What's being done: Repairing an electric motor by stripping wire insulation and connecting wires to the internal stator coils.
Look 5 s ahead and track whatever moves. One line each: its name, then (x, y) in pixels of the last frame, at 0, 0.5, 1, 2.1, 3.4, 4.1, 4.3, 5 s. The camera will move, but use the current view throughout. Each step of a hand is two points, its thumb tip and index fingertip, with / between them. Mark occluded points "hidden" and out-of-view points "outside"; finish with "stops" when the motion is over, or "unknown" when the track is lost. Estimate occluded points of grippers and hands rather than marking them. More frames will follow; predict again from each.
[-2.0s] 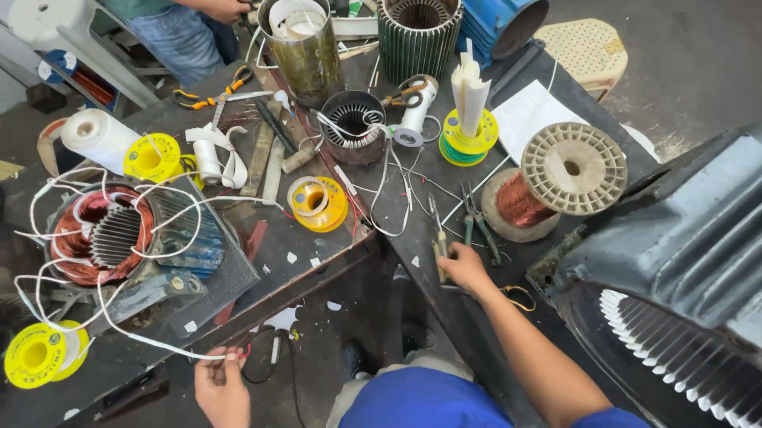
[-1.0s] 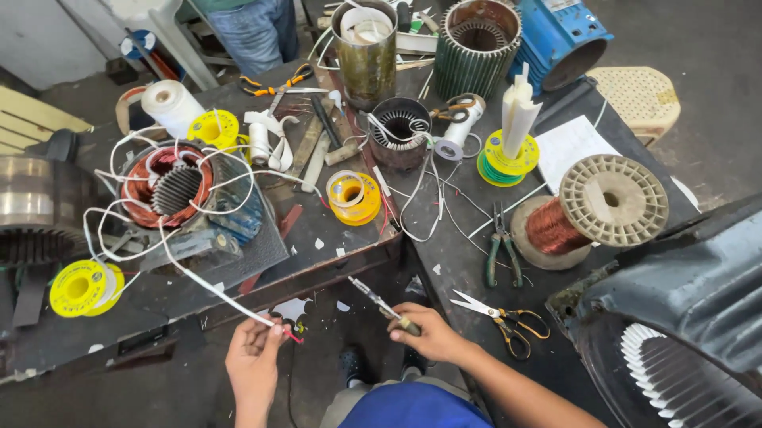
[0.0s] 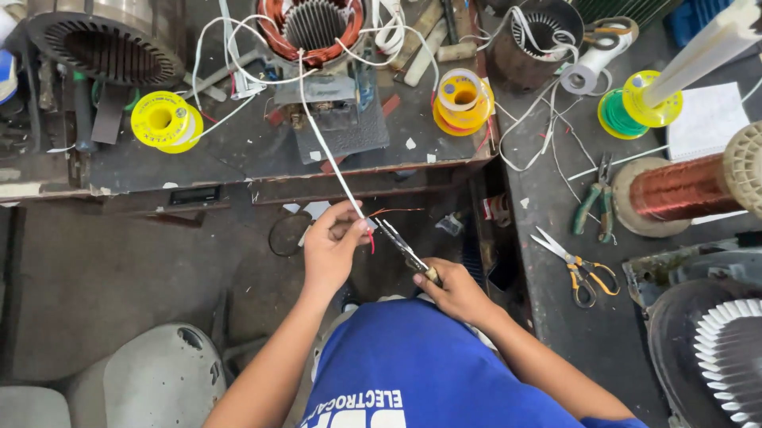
wire stripper with cream handles: (405, 250) (396, 229) (398, 222) (398, 220) (398, 219) (561, 215) (553, 217) (553, 217)
white sleeved lead wire with red tip: (329, 155) (333, 143) (338, 140) (338, 135) (338, 134) (324, 145) (321, 144) (296, 145)
left hand: (363, 222)/(361, 203) (376, 220)/(369, 208) (385, 218)/(377, 205) (386, 217)/(378, 205) (387, 215)/(379, 205) (357, 237)/(346, 224) (346, 242)/(339, 228) (296, 247)/(298, 237)
right hand: (417, 278)/(418, 281) (401, 258)/(402, 260) (402, 244)/(414, 254) (403, 247)/(411, 256) (408, 256)/(401, 244) (548, 243)/(581, 218) (446, 221)/(445, 197) (302, 237)/(289, 231)

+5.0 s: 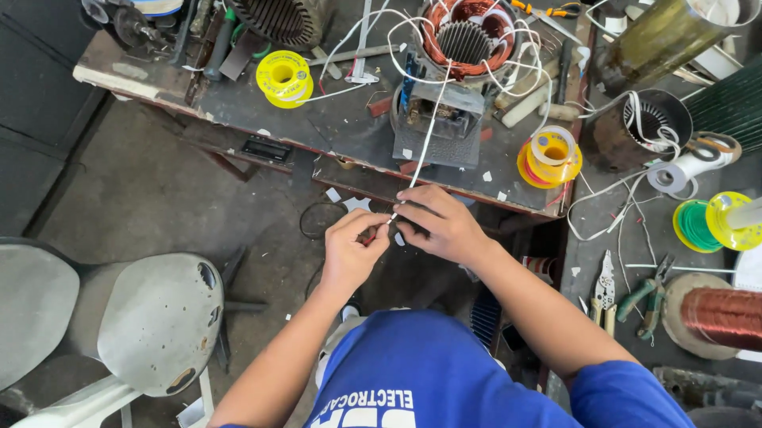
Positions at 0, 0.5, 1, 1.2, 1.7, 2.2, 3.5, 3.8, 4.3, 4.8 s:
white sleeved lead wire with red tip: (427, 139) (426, 140) (422, 145) (420, 146) (422, 146) (428, 146) (386, 144) (382, 134) (393, 121) (406, 109)
left hand: (383, 227)/(390, 218) (381, 228)/(389, 220) (387, 229)/(391, 220) (387, 229)/(392, 221) (389, 227)/(392, 220) (395, 229)/(400, 227) (311, 179)/(351, 171) (286, 169)/(338, 169) (335, 190)/(342, 168) (358, 116)/(380, 123)
right hand: (400, 219)/(394, 209) (399, 212)/(396, 213) (402, 217)/(399, 207) (398, 217)/(390, 212) (400, 214)/(392, 211) (401, 213)/(396, 216) (414, 209)/(402, 204) (389, 207)/(375, 203) (382, 206)/(382, 178) (510, 154)/(485, 151)

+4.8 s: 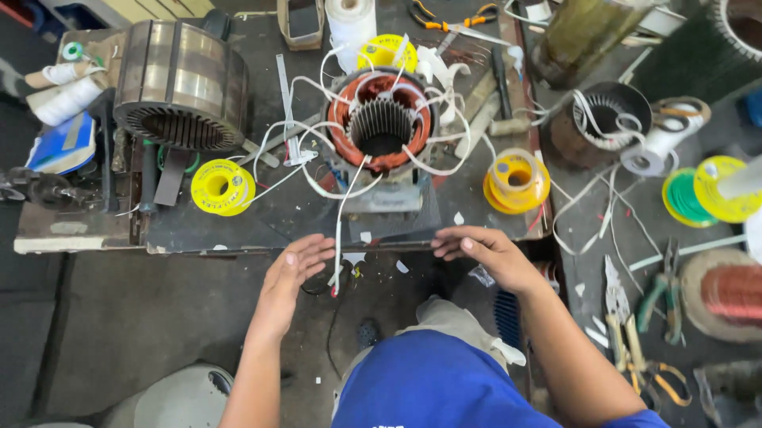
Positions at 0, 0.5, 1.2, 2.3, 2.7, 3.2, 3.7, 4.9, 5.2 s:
white sleeved lead wire with red tip: (339, 218) (321, 206) (288, 136) (276, 125) (280, 110) stops
white sleeved lead wire with red tip: (445, 172) (445, 172) (445, 172) (445, 172) (445, 172) (445, 172) (445, 172) (431, 153) (429, 165)
left hand: (289, 252)/(319, 238) (305, 218)/(315, 195) (277, 174)/(278, 136) (262, 158)/(271, 131) (276, 157)/(270, 123) (323, 151)/(332, 116) (342, 170)/(341, 143) (321, 156)/(318, 116) (321, 155)/(321, 112)
right hand: (462, 239)/(436, 234) (438, 224)/(416, 210) (383, 249)/(363, 230) (431, 133)/(422, 111) (394, 101)/(371, 77) (402, 99)/(373, 75) (416, 114)/(379, 96) (447, 165)/(445, 150) (440, 180)/(438, 185)

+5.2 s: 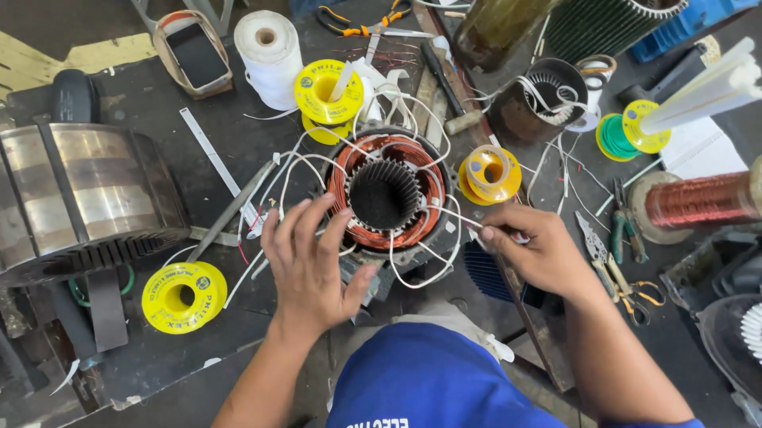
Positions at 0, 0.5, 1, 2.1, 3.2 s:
white sleeved lead wire with red tip: (467, 220) (466, 315) (498, 359) (478, 349) (488, 306)
left hand: (373, 266)/(347, 213) (480, 388)/(487, 330) (520, 410)/(516, 373) (476, 414)/(476, 398) (520, 373)/(521, 362)
right hand: (483, 233)/(479, 236) (466, 270)/(446, 217) (508, 332)/(482, 308) outside/(480, 412) (593, 398)/(572, 373)

